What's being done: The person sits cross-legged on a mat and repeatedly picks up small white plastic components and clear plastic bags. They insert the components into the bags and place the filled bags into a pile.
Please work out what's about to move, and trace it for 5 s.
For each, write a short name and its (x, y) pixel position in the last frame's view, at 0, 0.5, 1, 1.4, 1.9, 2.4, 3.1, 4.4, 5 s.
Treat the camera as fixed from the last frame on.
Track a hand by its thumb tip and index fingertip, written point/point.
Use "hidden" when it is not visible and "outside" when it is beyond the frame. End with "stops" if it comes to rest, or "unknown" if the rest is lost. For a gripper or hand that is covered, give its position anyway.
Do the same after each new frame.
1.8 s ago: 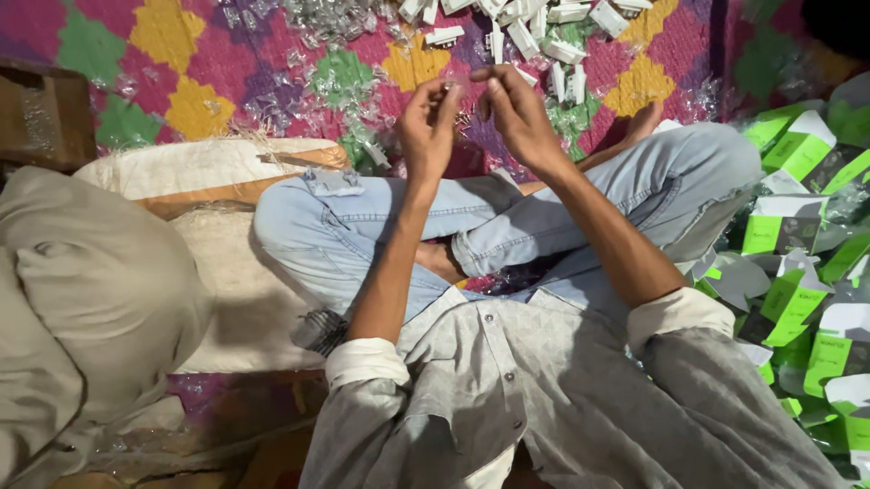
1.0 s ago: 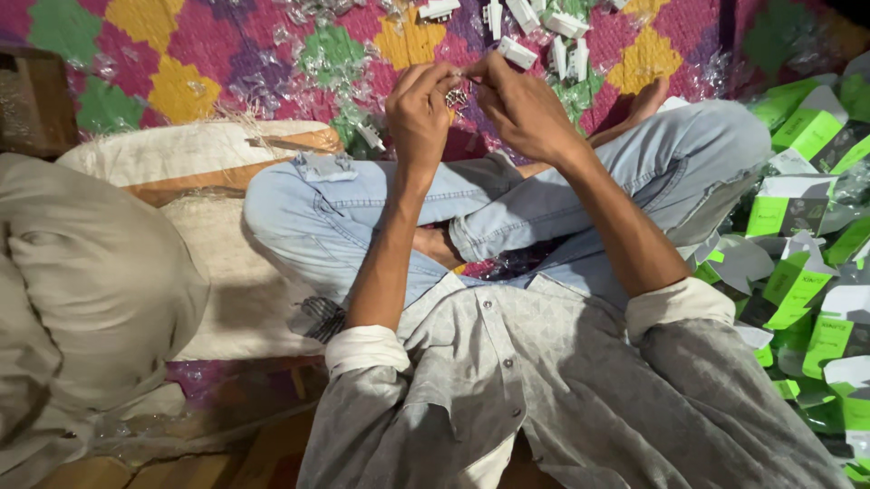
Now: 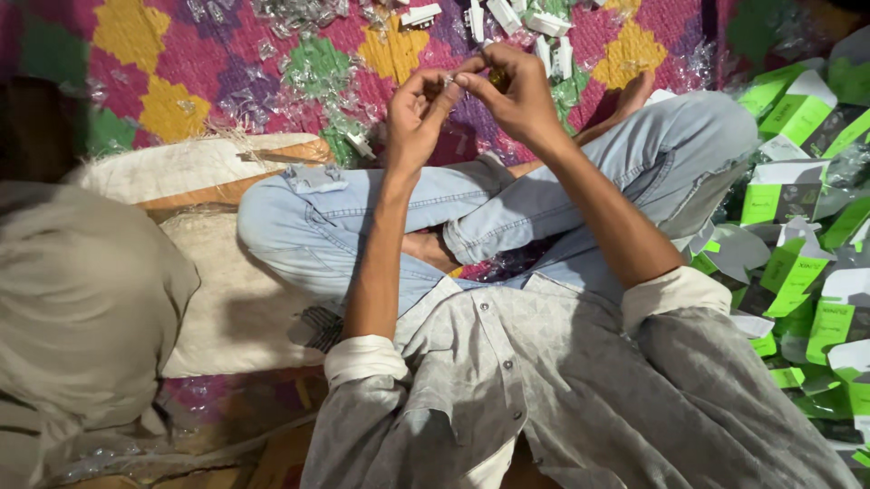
yellow-handled screwdriver: (498, 77) (492, 76) (486, 75) (482, 74) (479, 78) (477, 74) (463, 88) (483, 70) (486, 66)
small clear plastic piece: (450, 80) (451, 88) (453, 95) (440, 89) (439, 83) (436, 78) (430, 88) (441, 78) (446, 95)
left hand: (455, 88)/(454, 81) (487, 148)/(492, 146) (446, 104)/(450, 95) (434, 90)/(434, 86) (435, 87)/(433, 83) (429, 78)/(425, 80) (424, 78)/(424, 84) (438, 71)/(433, 74) (438, 87)/(438, 88)
right hand: (460, 77)/(464, 75) (549, 26)/(544, 27) (479, 68)/(480, 61) (450, 84)/(447, 82) (448, 80)/(447, 86) (448, 77)/(440, 78) (438, 85)/(439, 96) (451, 76)/(447, 75) (454, 89)/(455, 88)

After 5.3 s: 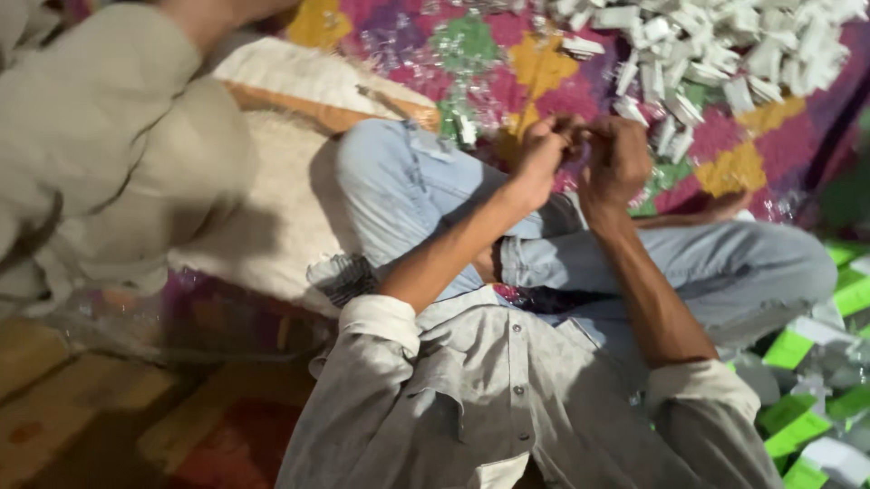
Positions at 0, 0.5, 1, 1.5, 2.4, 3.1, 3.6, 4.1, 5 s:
yellow-handled screwdriver: (623, 124) (624, 122) (641, 126) (601, 132) hidden hidden (637, 165) stops
small clear plastic piece: (573, 121) (605, 108) (617, 109) hidden hidden hidden hidden hidden hidden
left hand: (578, 125)/(583, 116) (604, 102)/(600, 109) (614, 104)/(608, 108) (546, 72)/(549, 81) (598, 187)/(605, 181) (549, 160)/(549, 157) (554, 194)/(531, 181) (542, 113)/(530, 121) (542, 90)/(566, 106)
right hand: (598, 131)/(598, 130) (608, 113)/(606, 112) (627, 104)/(625, 112) (587, 135)/(588, 130) (656, 140)/(662, 135) (578, 167)/(592, 141) (553, 160)/(570, 122) (550, 152)/(543, 126) (562, 144)/(552, 130)

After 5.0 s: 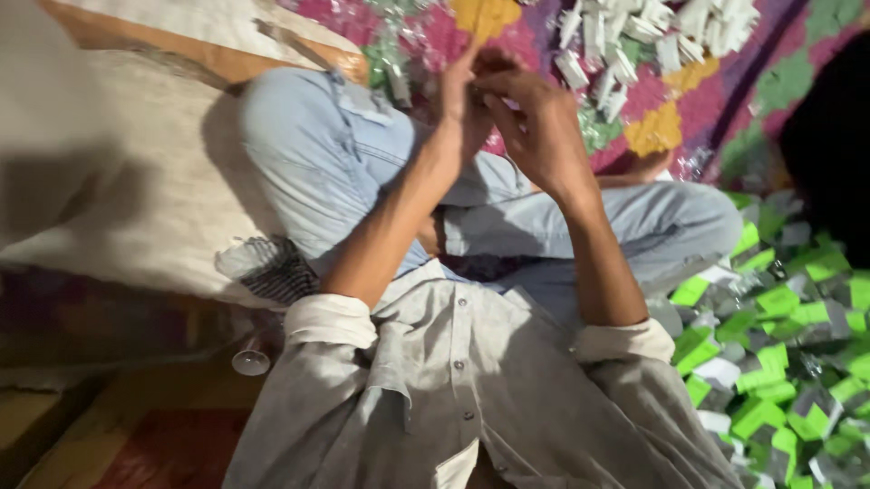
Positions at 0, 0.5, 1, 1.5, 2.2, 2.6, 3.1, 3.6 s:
bunch of small metal screws: hidden (429, 57) (433, 52) (447, 48) (480, 76) (469, 68) (469, 60) (466, 55)
left hand: (471, 35)/(497, 55) (403, 5)/(429, 8) outside/(429, 6) outside (466, 18)/(517, 21) (455, 11)/(501, 23) (442, 7)/(489, 11) outside
right hand: (498, 101)/(488, 84) (470, 99)/(471, 74) (483, 111)/(480, 88) (503, 103)/(496, 86) (508, 82)/(509, 66) (543, 66)/(543, 50) (509, 126)/(499, 98) (512, 123)/(501, 102)

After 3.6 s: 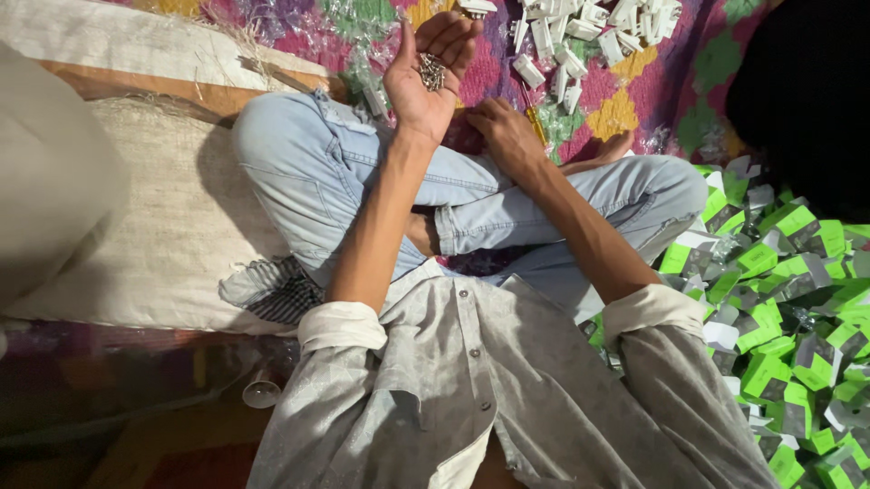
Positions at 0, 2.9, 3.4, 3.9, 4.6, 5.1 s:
right hand: (482, 132)/(469, 114) (490, 115)/(492, 107) (488, 114)/(489, 104) (498, 101)/(501, 95) (527, 100)/(544, 78) (524, 113)/(538, 103)

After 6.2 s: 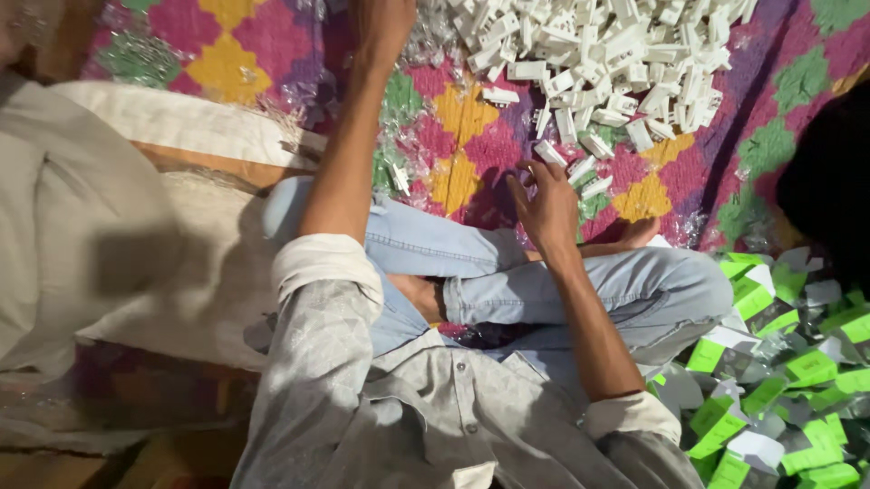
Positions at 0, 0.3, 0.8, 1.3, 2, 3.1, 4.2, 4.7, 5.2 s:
right hand: (510, 178)/(522, 163) (515, 180)/(525, 170) (514, 148)/(522, 142) (511, 136)/(517, 130) (511, 139)/(517, 133) (509, 142)/(516, 135) (509, 148)/(518, 141) (517, 132)/(518, 122) (490, 153)/(490, 158)

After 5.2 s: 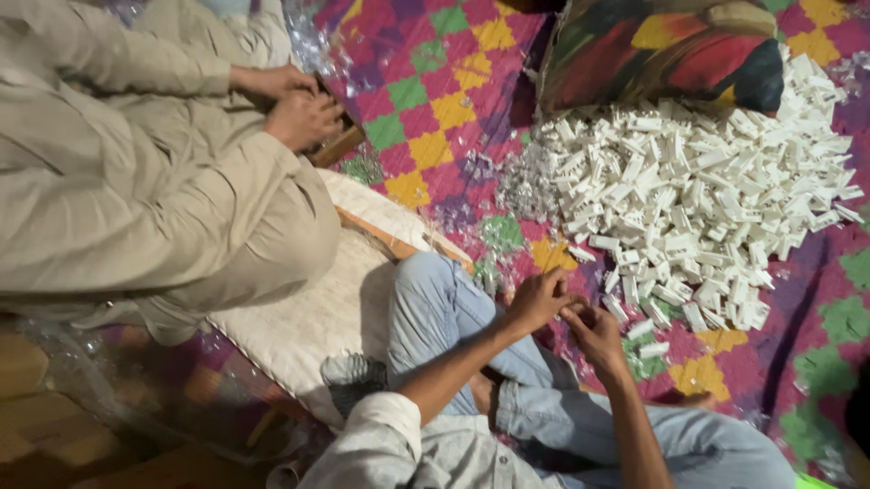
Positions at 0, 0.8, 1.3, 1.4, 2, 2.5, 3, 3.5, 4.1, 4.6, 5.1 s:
small clear plastic piece: hidden hidden (587, 299) (583, 294) (590, 295) (568, 290) (572, 302) (567, 307) stops
left hand: (583, 294)/(562, 285) (587, 284)/(567, 283) (594, 298)/(591, 292) (588, 290)/(586, 289) (593, 290)/(584, 294) (574, 284)/(571, 281) (566, 301)/(565, 297) (563, 304)/(558, 299) (559, 305)/(551, 306) (562, 306)/(560, 301) (552, 302)/(559, 299)
right hand: (565, 310)/(564, 316) (565, 303)/(558, 314) (596, 296)/(590, 304) (589, 299)/(585, 302) (588, 299)/(589, 299) (615, 318)/(609, 306) (582, 322)/(587, 302) (584, 320)/(587, 309) (574, 323)/(578, 319) (576, 327)/(580, 304) (565, 321)/(572, 322)

